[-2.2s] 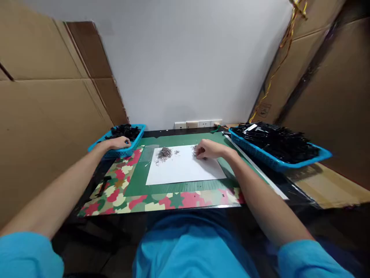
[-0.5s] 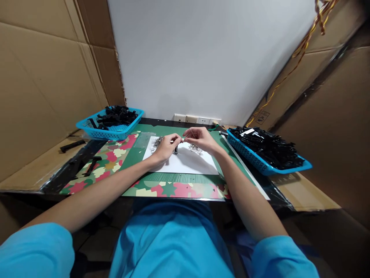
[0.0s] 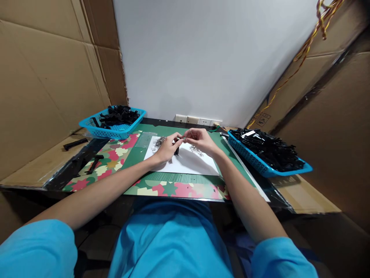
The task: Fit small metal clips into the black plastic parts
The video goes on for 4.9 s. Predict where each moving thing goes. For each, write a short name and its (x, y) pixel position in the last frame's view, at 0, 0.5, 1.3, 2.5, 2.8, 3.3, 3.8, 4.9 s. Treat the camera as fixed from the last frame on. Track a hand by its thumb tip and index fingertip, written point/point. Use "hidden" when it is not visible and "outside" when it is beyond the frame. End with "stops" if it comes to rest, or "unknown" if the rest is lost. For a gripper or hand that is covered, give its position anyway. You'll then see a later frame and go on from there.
black plastic part: (177, 148) (175, 146) (177, 146) (176, 145) (174, 143) (176, 141) (175, 141) (179, 131)
left hand: (185, 139)/(185, 142) (184, 137)/(183, 140) (182, 137)/(182, 140) (180, 137)/(182, 138) (179, 133)/(179, 137) (178, 130)/(172, 137) (178, 135)/(176, 137) (180, 135)/(181, 131)

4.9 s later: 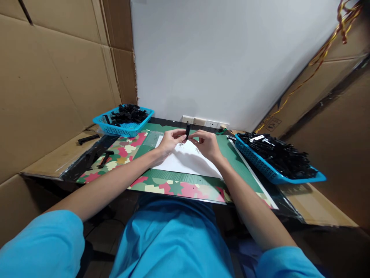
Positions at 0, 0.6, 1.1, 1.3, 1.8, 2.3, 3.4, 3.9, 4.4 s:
black plastic part: (187, 131) (188, 133) (189, 135) (188, 136) (185, 141) (189, 140) (189, 143) (190, 148) (189, 148)
left hand: (188, 135)/(188, 131) (187, 137)/(187, 133) (187, 132)/(189, 138) (187, 132)/(189, 139) (187, 132)/(189, 141) (190, 143)/(190, 139) (187, 147)/(189, 144) (189, 151)/(190, 150) (188, 153)/(191, 153)
right hand: (189, 138)/(188, 139) (186, 140)/(187, 141) (188, 139)/(187, 136) (188, 140)/(187, 136) (191, 139)/(188, 138) (191, 140)/(190, 140) (196, 139)/(195, 141) (198, 145)/(196, 146) (197, 146)/(195, 147)

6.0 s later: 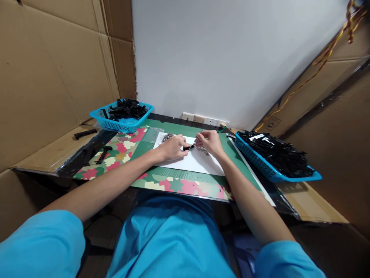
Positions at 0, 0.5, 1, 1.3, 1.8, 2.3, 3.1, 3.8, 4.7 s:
black plastic part: (188, 148) (189, 148) (189, 148) (189, 147) (174, 122) (171, 125) (177, 127) (181, 127) (187, 129)
left hand: (187, 151)/(190, 151) (187, 152)/(190, 153) (188, 152)/(190, 154) (187, 152)/(191, 153) (177, 125)/(179, 120) (177, 128)/(177, 125) (181, 129)/(182, 131) (183, 130)/(183, 135) (189, 138)/(188, 139)
right hand: (196, 133)/(197, 140) (195, 134)/(196, 142) (195, 135)/(195, 143) (195, 134)/(196, 144) (203, 128)/(197, 132) (185, 144)/(184, 144) (188, 147)/(188, 147) (189, 147)/(189, 148) (189, 135)/(190, 137)

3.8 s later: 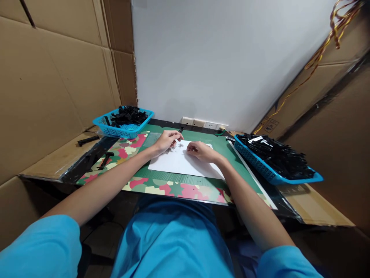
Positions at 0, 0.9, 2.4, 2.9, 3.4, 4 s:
black plastic part: (180, 131) (186, 134) stops
left hand: (182, 135)/(183, 139) (188, 142)/(188, 144) (185, 139)/(188, 129) stops
right hand: (189, 151)/(189, 152) (188, 139)/(190, 141) (189, 141)/(186, 144) (188, 141)/(186, 145) (189, 142)/(186, 143) (189, 144)/(187, 145)

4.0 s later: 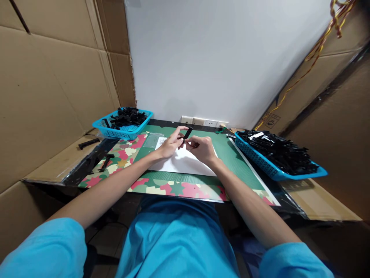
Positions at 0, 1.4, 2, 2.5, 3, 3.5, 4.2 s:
black plastic part: (187, 134) (187, 135) (185, 136) (186, 140) (188, 149) (187, 150) (185, 149)
left hand: (185, 140)/(190, 129) (185, 140)/(189, 128) (185, 133)/(188, 127) (186, 141)/(186, 139) (185, 150)/(184, 149) (183, 153)/(183, 153) (183, 153)/(182, 155)
right hand: (189, 143)/(186, 144) (187, 143)/(188, 147) (189, 140)/(186, 135) (190, 142)/(190, 143) (197, 136)/(191, 137) (184, 136)/(187, 141) (183, 138)/(187, 145)

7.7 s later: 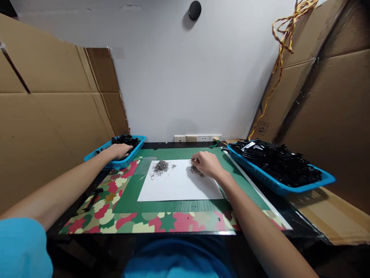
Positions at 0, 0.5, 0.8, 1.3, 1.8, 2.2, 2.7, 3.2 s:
black plastic part: hidden hidden hidden hidden (152, 135) (181, 167) (177, 177) (175, 169)
left hand: (131, 154)/(132, 150) (133, 141)/(129, 137) unknown
right hand: (196, 161)/(195, 164) (193, 161)/(191, 164) (192, 158)/(190, 161) (193, 158)/(191, 159) (193, 170)/(193, 170) (194, 172)/(194, 173) (194, 171)/(194, 172) (186, 164)/(187, 163)

